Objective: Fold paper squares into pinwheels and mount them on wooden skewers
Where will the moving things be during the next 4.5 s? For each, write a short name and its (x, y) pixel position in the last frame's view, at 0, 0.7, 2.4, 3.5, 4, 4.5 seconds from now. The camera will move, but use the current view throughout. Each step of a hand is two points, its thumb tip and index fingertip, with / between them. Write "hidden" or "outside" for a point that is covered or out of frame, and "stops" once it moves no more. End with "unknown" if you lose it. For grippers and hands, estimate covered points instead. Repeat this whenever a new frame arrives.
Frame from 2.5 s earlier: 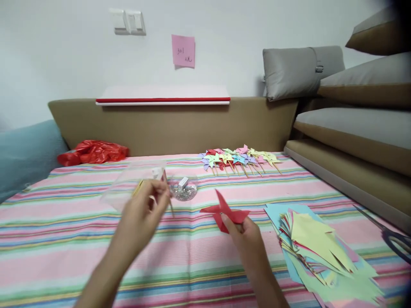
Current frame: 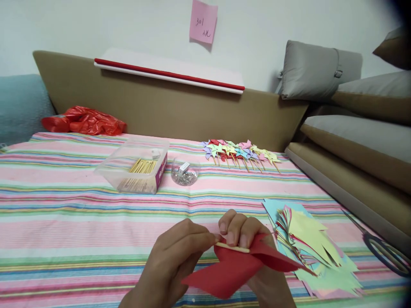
red paper pinwheel: (241, 264) (224, 212) hidden (262, 149) stops
wooden skewer: (230, 247) (210, 227) hidden hidden hidden hidden
yellow paper square: (311, 234) (311, 234) hidden (302, 226) (302, 229) (307, 227)
left hand: (201, 247)/(221, 246) (204, 229)/(213, 229) unknown
right hand: (243, 235)/(246, 249) (232, 212)/(227, 206) unknown

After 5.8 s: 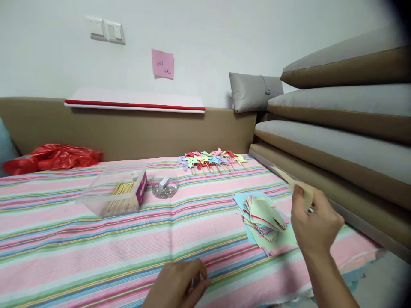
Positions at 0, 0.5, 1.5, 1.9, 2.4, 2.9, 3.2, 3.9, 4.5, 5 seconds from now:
yellow paper square: (297, 186) (189, 232) (170, 238) (170, 234) (173, 232) (177, 233) (175, 233) (174, 235) (179, 243) (182, 236)
left hand: (206, 280)/(203, 290) (183, 231)/(189, 237) (168, 241)/(172, 242) (167, 238)/(172, 232) (172, 241)/(177, 245) (178, 243)/(178, 252) (177, 242)/(179, 248) (178, 241)/(179, 243) (180, 247)/(177, 230) (181, 245)/(180, 234)
right hand: (290, 191)/(288, 185) (192, 219)/(191, 226) (195, 229)/(191, 213) (184, 251)/(176, 251) (183, 241)/(183, 244) (181, 240)/(183, 246) (182, 239)/(185, 247) (180, 242)/(184, 249) (185, 240)/(181, 236) (185, 234)/(181, 227)

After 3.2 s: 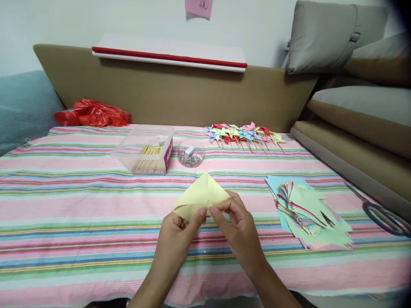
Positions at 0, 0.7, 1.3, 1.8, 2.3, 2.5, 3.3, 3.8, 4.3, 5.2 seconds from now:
yellow paper square: (205, 199) (204, 201) (209, 210) (211, 204) (209, 202) (207, 204) (195, 198) (204, 201) stops
left hand: (208, 209)/(208, 214) (209, 208)/(207, 210) (211, 215)/(205, 197) (211, 213)/(209, 201) (209, 206)/(208, 210) (207, 205)/(206, 211) (196, 201)/(194, 210) (205, 206)/(204, 210) (207, 207)/(206, 208) (206, 206)/(206, 211)
right hand: (213, 207)/(215, 216) (211, 210)/(214, 217) (218, 210)/(210, 204) (216, 203)/(210, 195) (214, 203)/(207, 197) (211, 203)/(205, 199) (211, 217)/(207, 218) (213, 210)/(212, 214) (211, 210)/(214, 216) (214, 209)/(227, 194)

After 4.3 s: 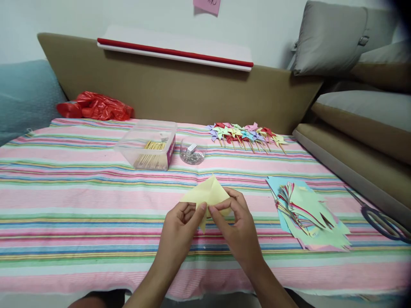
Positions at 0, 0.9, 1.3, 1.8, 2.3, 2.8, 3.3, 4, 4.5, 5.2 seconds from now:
yellow paper square: (206, 198) (207, 197) (218, 210) (223, 205) (219, 208) (225, 195) (216, 200) (211, 200) (201, 198) (206, 198)
left hand: (209, 203)/(208, 204) (208, 202)/(207, 207) (215, 212)/(210, 223) (206, 199)/(211, 213) (209, 202)/(211, 220) (217, 207)/(216, 200) (215, 205)/(215, 201) (208, 202)/(210, 197) (198, 194)/(204, 197) (205, 199)/(209, 199)
right hand: (213, 207)/(215, 212) (216, 205)/(229, 191) (218, 214)/(212, 207) (223, 207)/(217, 197) (219, 211)/(213, 202) (226, 196)/(220, 193) (216, 201)/(211, 196) (211, 203)/(208, 196) (224, 212)/(212, 207) (217, 207)/(216, 210)

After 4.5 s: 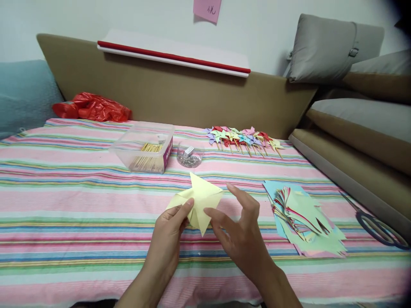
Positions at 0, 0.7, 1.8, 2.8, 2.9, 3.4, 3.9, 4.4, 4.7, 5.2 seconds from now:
yellow paper square: (197, 202) (202, 203) (206, 202) (212, 219) (212, 220) (214, 218) (216, 206) (208, 208) (201, 207) (193, 207)
left hand: (194, 198)/(200, 201) (201, 204)/(205, 204) (205, 207)/(206, 201) (211, 218)/(193, 233) (210, 217)/(196, 232) (211, 218)/(210, 226) (212, 214)/(212, 203) (207, 208)/(209, 205) (199, 202)/(201, 209) (194, 200)/(194, 209)
right hand: (220, 217)/(208, 212) (213, 212)/(212, 215) (212, 208)/(211, 214) (227, 206)/(220, 211) (219, 215)/(217, 212) (212, 218)/(209, 214) (220, 206)/(214, 201) (210, 208)/(206, 202) (220, 204)/(215, 201) (211, 224)/(204, 226)

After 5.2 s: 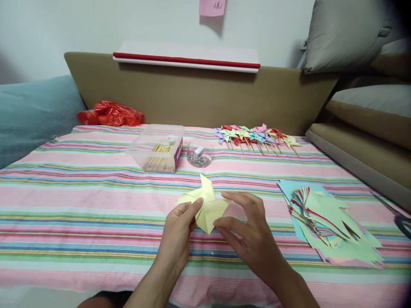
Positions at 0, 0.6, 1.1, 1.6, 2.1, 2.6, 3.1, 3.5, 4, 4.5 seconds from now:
yellow paper square: (205, 204) (211, 204) (214, 205) (216, 205) (219, 209) (220, 208) (211, 202) (198, 213) (186, 204) (191, 207)
left hand: (205, 198)/(206, 206) (214, 206)/(214, 217) (217, 208)/(219, 211) (219, 208)/(215, 219) (221, 212)/(216, 222) (220, 211)/(214, 220) (205, 201)/(187, 217) (193, 210)/(181, 221) (177, 204)/(180, 210) (181, 209)/(183, 214)
right hand: (224, 222)/(216, 224) (225, 212)/(226, 219) (223, 212)/(225, 219) (223, 213)/(230, 221) (223, 213)/(219, 213) (223, 211)/(218, 209) (234, 197)/(224, 195) (209, 164)/(209, 164) (197, 157)/(199, 154) (198, 158)/(200, 153)

